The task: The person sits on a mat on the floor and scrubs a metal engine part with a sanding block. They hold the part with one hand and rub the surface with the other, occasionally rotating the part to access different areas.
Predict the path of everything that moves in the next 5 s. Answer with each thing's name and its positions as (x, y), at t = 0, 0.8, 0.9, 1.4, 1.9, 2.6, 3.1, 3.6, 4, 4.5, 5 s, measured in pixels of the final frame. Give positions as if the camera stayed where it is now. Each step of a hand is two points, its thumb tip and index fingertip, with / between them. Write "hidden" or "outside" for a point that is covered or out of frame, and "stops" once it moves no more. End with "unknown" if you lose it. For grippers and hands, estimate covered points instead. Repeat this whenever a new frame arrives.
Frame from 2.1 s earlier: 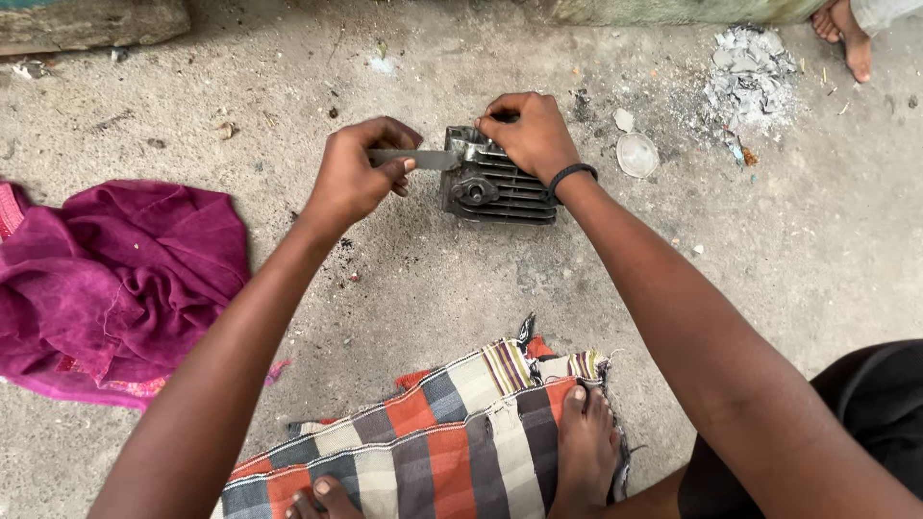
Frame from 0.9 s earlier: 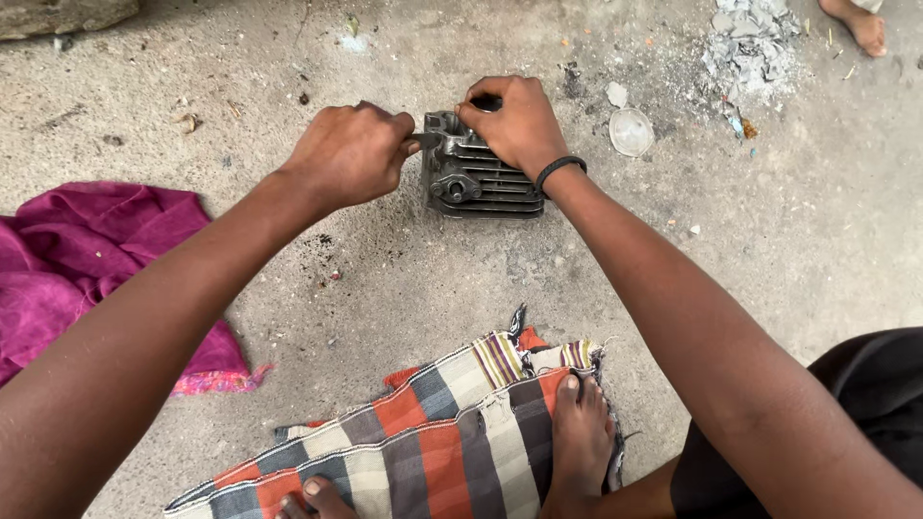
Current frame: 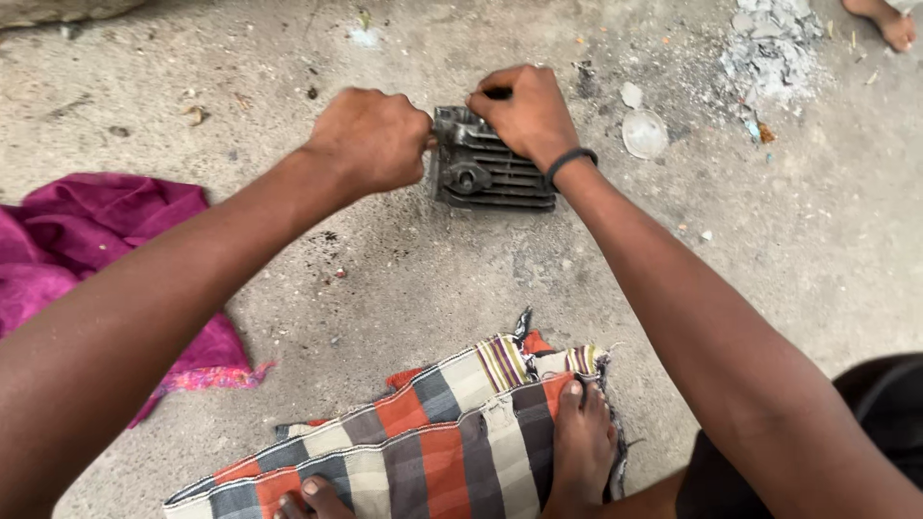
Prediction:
flat metal scraper blade: (431, 138) (426, 147) (427, 146) (432, 156) (439, 143) (435, 160) hidden hidden hidden (429, 150) (434, 171)
left hand: (399, 141)/(390, 158) (414, 150)/(403, 183) (412, 144)/(402, 177) (424, 161)/(409, 163) (425, 151)/(410, 156) (418, 168)/(410, 167) (419, 179)/(425, 190) (415, 172)/(418, 176) (402, 166)/(401, 178) (405, 153)/(420, 153) (385, 173)/(424, 169)

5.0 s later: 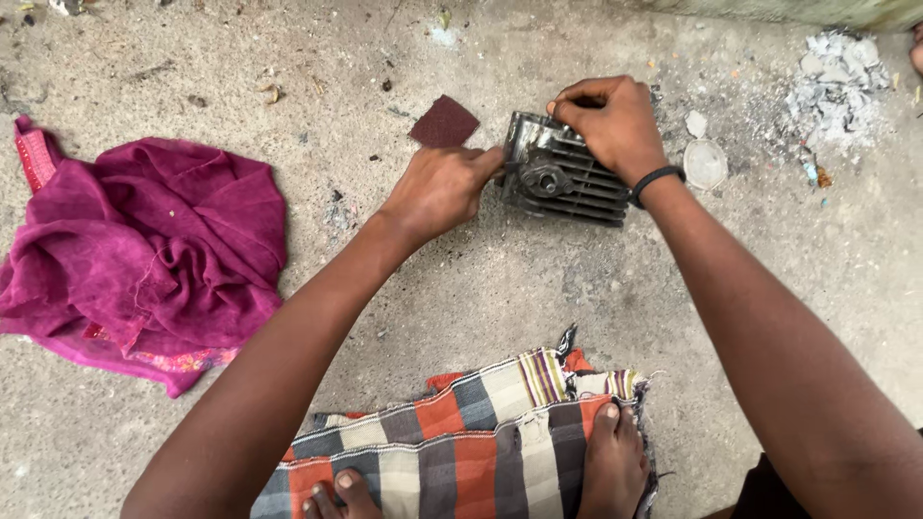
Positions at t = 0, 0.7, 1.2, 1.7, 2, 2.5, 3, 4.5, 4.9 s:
flat metal scraper blade: (500, 172) (495, 181) (499, 217) (500, 204) (503, 203) (507, 202) (497, 190) (498, 198) (503, 203)
left hand: (454, 168)/(489, 169) (468, 193)/(485, 186) (464, 224)/(487, 203) (492, 217)/(498, 217) (498, 218)/(504, 220) (496, 215)/(505, 216) (493, 203)/(498, 207) stops

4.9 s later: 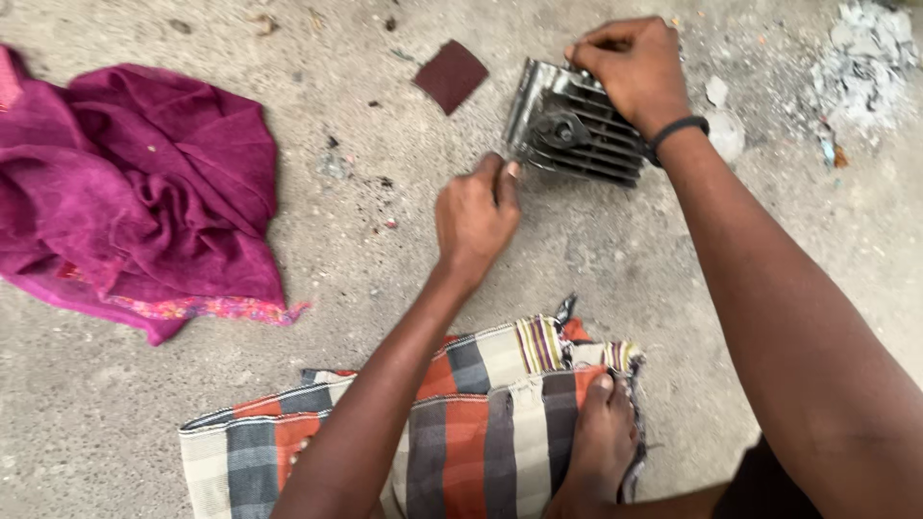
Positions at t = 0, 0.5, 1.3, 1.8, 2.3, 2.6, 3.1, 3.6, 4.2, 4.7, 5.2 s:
flat metal scraper blade: (515, 163) (523, 155) (515, 151) (520, 164) (525, 178) (482, 141) (514, 168) (482, 198) (527, 164) (493, 198) (485, 194)
left hand: (501, 167)/(506, 173) (513, 168)/(516, 175) (469, 152)/(497, 152) (496, 148)/(515, 145) (504, 175)/(495, 181) (484, 149)/(477, 155) (516, 173)/(506, 196) (517, 173)/(510, 190) (534, 175)/(521, 191) (530, 170)/(520, 185) (521, 172)/(513, 189)

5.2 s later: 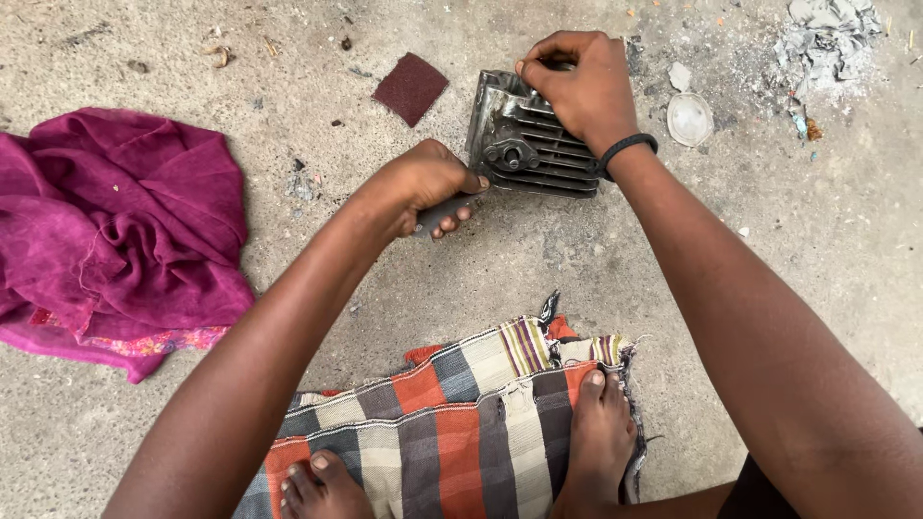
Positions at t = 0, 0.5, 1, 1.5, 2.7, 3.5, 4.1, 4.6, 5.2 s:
finned metal engine cylinder head: (535, 137) (534, 137) (533, 137) (537, 141) (542, 141) (541, 139) (540, 127) (552, 122) (556, 106)
flat metal scraper blade: (446, 209) (483, 160) (479, 165) (475, 170) (484, 201) (507, 173) (456, 168) (493, 155) (491, 129)
left hand: (479, 184)/(474, 201) (459, 183)/(466, 184) (441, 169)/(455, 166) (418, 178)/(473, 163) (430, 194)/(470, 204) (483, 187)/(482, 191) (462, 167)/(458, 165) (482, 164)/(486, 164) (483, 134)/(484, 131)
right hand: (523, 65)/(529, 61) (524, 65)/(528, 62) (522, 67)/(528, 63) (525, 78)/(530, 73) (530, 73)/(537, 70) (529, 70)/(537, 66) (528, 57)/(532, 51) (532, 53)/(542, 47) (542, 40)/(542, 38)

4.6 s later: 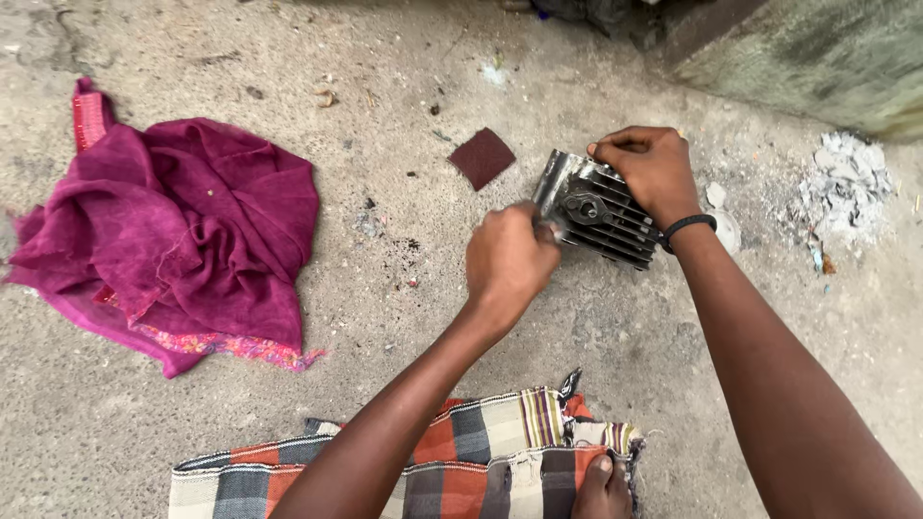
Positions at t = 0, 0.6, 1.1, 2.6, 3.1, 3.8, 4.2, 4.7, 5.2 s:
finned metal engine cylinder head: (600, 209) (604, 196) (605, 190) (601, 197) (602, 199) (602, 206) (598, 198) stops
flat metal scraper blade: (549, 228) (553, 205) (556, 199) (557, 201) (555, 204) (560, 215) (500, 196) (554, 220) (558, 216)
left hand: (539, 233)/(540, 234) (547, 209)/(546, 206) (558, 201)/(554, 213) (525, 197)/(541, 196) (540, 198)/(540, 200) (546, 207)/(544, 214) (499, 199)/(489, 202) (551, 225)/(548, 231) (558, 214)/(552, 224)
right hand: (594, 150)/(600, 147) (603, 141)/(601, 140) stops

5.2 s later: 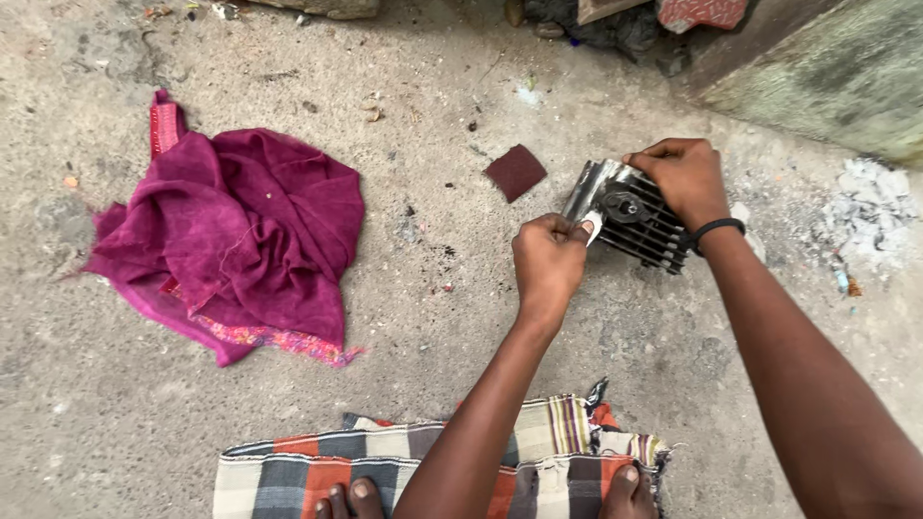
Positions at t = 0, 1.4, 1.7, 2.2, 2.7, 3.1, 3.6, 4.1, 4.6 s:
finned metal engine cylinder head: (632, 215) (631, 216) (631, 217) (624, 219) (627, 219) (621, 220) (619, 222) (617, 223) (624, 233)
flat metal scraper blade: (588, 228) (587, 224) (586, 224) (580, 222) (578, 225) (576, 233) (569, 228) (554, 239) (576, 212)
left hand: (588, 226)/(583, 235) (582, 231)/(580, 228) (578, 229)/(581, 227) (584, 223)/(573, 239) (576, 231)/(576, 235) (582, 237)/(576, 229) (556, 227)/(558, 224) (545, 238)/(540, 248) (555, 204)/(563, 213)
right hand: (628, 159)/(638, 164) (628, 158)/(640, 167) (628, 159)/(640, 169) (626, 160)/(637, 168) (632, 162)/(644, 169) (621, 163)/(633, 174) (623, 165)/(632, 174) (622, 167)/(629, 177) (626, 174)/(634, 183)

